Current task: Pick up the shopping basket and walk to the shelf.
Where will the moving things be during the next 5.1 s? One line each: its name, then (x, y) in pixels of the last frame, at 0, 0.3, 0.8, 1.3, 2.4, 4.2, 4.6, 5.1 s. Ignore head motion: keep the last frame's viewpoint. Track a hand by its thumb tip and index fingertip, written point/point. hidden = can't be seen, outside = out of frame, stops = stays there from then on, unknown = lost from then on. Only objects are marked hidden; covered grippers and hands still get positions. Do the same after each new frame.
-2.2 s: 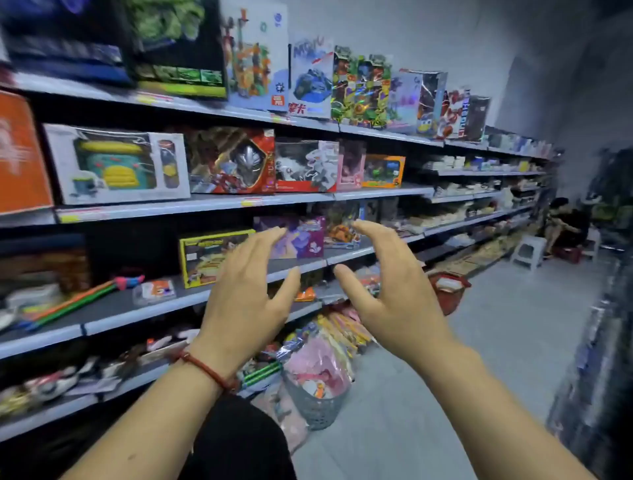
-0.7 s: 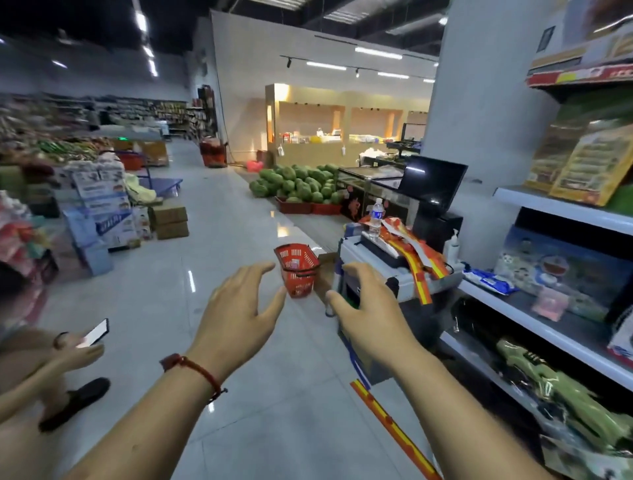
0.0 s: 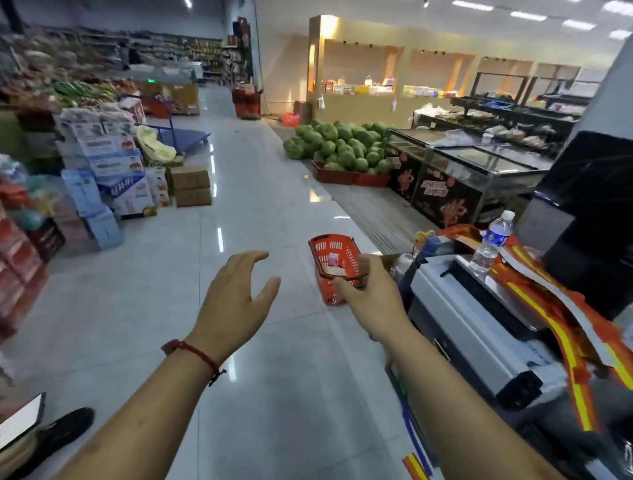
red shopping basket: (334, 267) (334, 267) (334, 267) (334, 267) (334, 269) (329, 316) (326, 452) outside
left hand: (277, 278)/(268, 254) (266, 206)/(263, 195) (284, 174)/(284, 176) (310, 177)/(311, 180) (338, 228)/(334, 234) (397, 254)/(402, 270) (455, 381)/(459, 400) outside
right hand: (335, 280)/(353, 260) (307, 214)/(328, 214) (323, 192)/(325, 197) (339, 195)/(340, 204) (353, 264)/(351, 274) (262, 275)/(257, 283) (212, 386)/(199, 400) outside

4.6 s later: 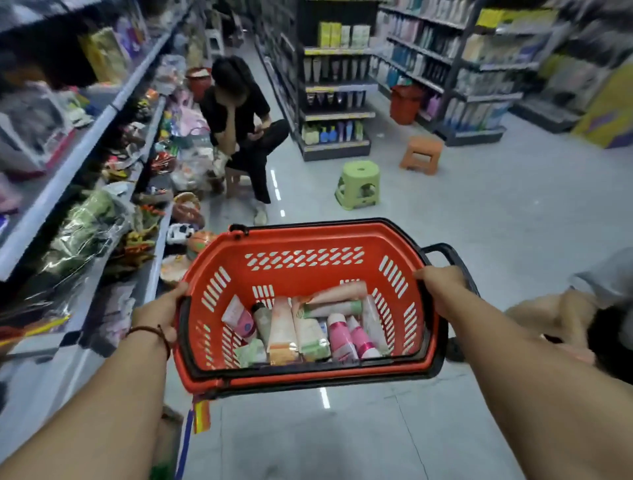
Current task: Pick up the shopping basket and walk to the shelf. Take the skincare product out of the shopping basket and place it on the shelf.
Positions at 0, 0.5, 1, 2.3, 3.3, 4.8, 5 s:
red shopping basket: (311, 307) (347, 177) (360, 124) (348, 101) (341, 146) stops
pink tube with green badge: (341, 339) (341, 339) (341, 339) (341, 339) (341, 339) (348, 155) (348, 154)
left hand: (190, 289)/(187, 302) (276, 149)/(282, 153) (310, 101)/(310, 106) (315, 85)/(309, 101) (317, 135)/(315, 144) (344, 159)/(343, 160) (344, 158)/(344, 159)
right hand: (415, 276)/(421, 280) (422, 154)/(426, 160) (415, 103)/(417, 109) (376, 84)/(378, 90) (363, 135)/(364, 139) (346, 157)/(349, 154) (345, 155)/(348, 156)

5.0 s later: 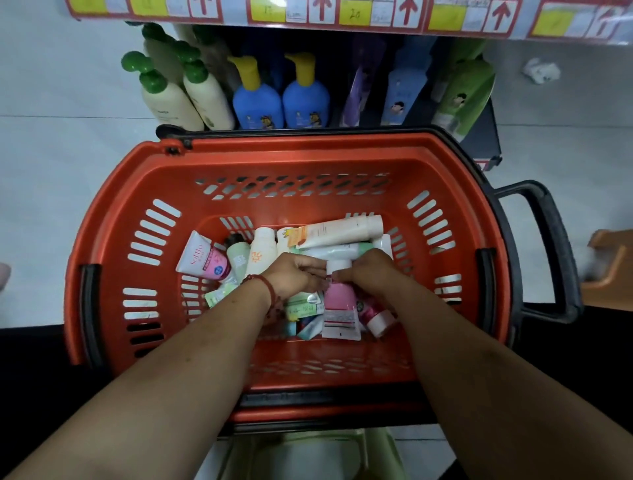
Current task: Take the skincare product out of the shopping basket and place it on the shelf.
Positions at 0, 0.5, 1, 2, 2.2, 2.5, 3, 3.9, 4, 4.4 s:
pink tube with green badge: (340, 299) (314, 276) hidden hidden hidden hidden outside outside stops
left hand: (324, 288)/(326, 271) (319, 263)/(317, 237) (237, 113)/(243, 46) unknown
right hand: (330, 278)/(347, 279) (329, 220)/(330, 210) (270, 57)/(268, 113) unknown

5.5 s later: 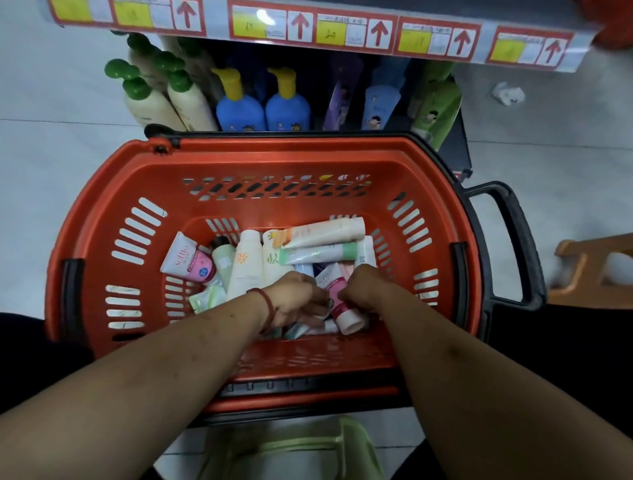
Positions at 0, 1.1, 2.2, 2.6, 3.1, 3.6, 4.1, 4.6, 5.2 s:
pink tube with green badge: (340, 298) (295, 221) hidden outside outside outside stops
left hand: (328, 301)/(326, 298) (287, 239)/(288, 221) unknown
right hand: (339, 293)/(348, 287) (304, 234)/(308, 200) unknown

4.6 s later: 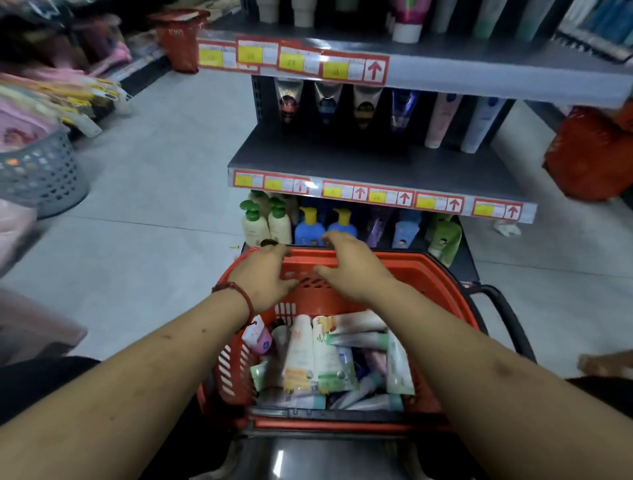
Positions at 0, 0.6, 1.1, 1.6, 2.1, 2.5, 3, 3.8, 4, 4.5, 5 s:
pink tube with blue badge: (257, 336) (257, 336) (257, 323) (266, 309) (292, 291) (336, 228) (438, 78) outside outside outside outside
left hand: (298, 281)/(290, 257) (264, 342)/(251, 344) unknown
right hand: (315, 268)/(323, 238) (281, 343)/(285, 324) (268, 333)/(264, 323) (277, 319)/(275, 311) (298, 289)/(304, 283) (343, 234)/(346, 222) (436, 102)/(442, 86) outside outside outside (421, 33)/outside

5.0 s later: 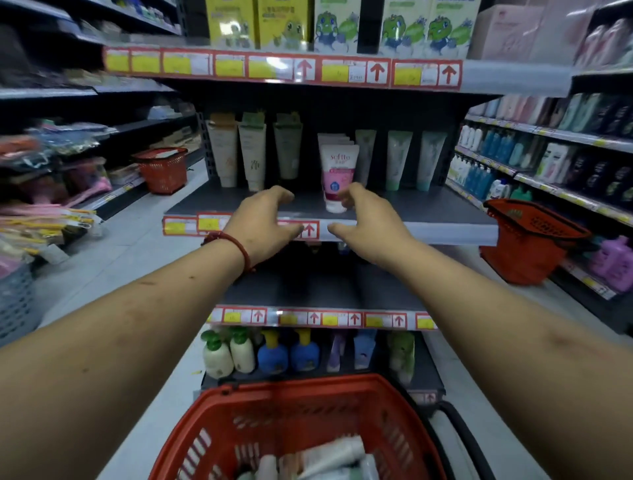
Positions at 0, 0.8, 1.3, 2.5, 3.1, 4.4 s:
white tube with orange top: (326, 456) (326, 456) (323, 458) (303, 478) (307, 453) (252, 238)
left hand: (303, 224)/(290, 195) (299, 463)/(288, 426) outside/(286, 462) (292, 467)/(284, 465) (306, 469)/(307, 457) (230, 259)/(234, 246)
right hand: (330, 224)/(340, 195) (322, 469)/(329, 422) (344, 477)/(352, 442) (320, 476)/(327, 479) (311, 464)/(309, 465) (251, 256)/(252, 244)

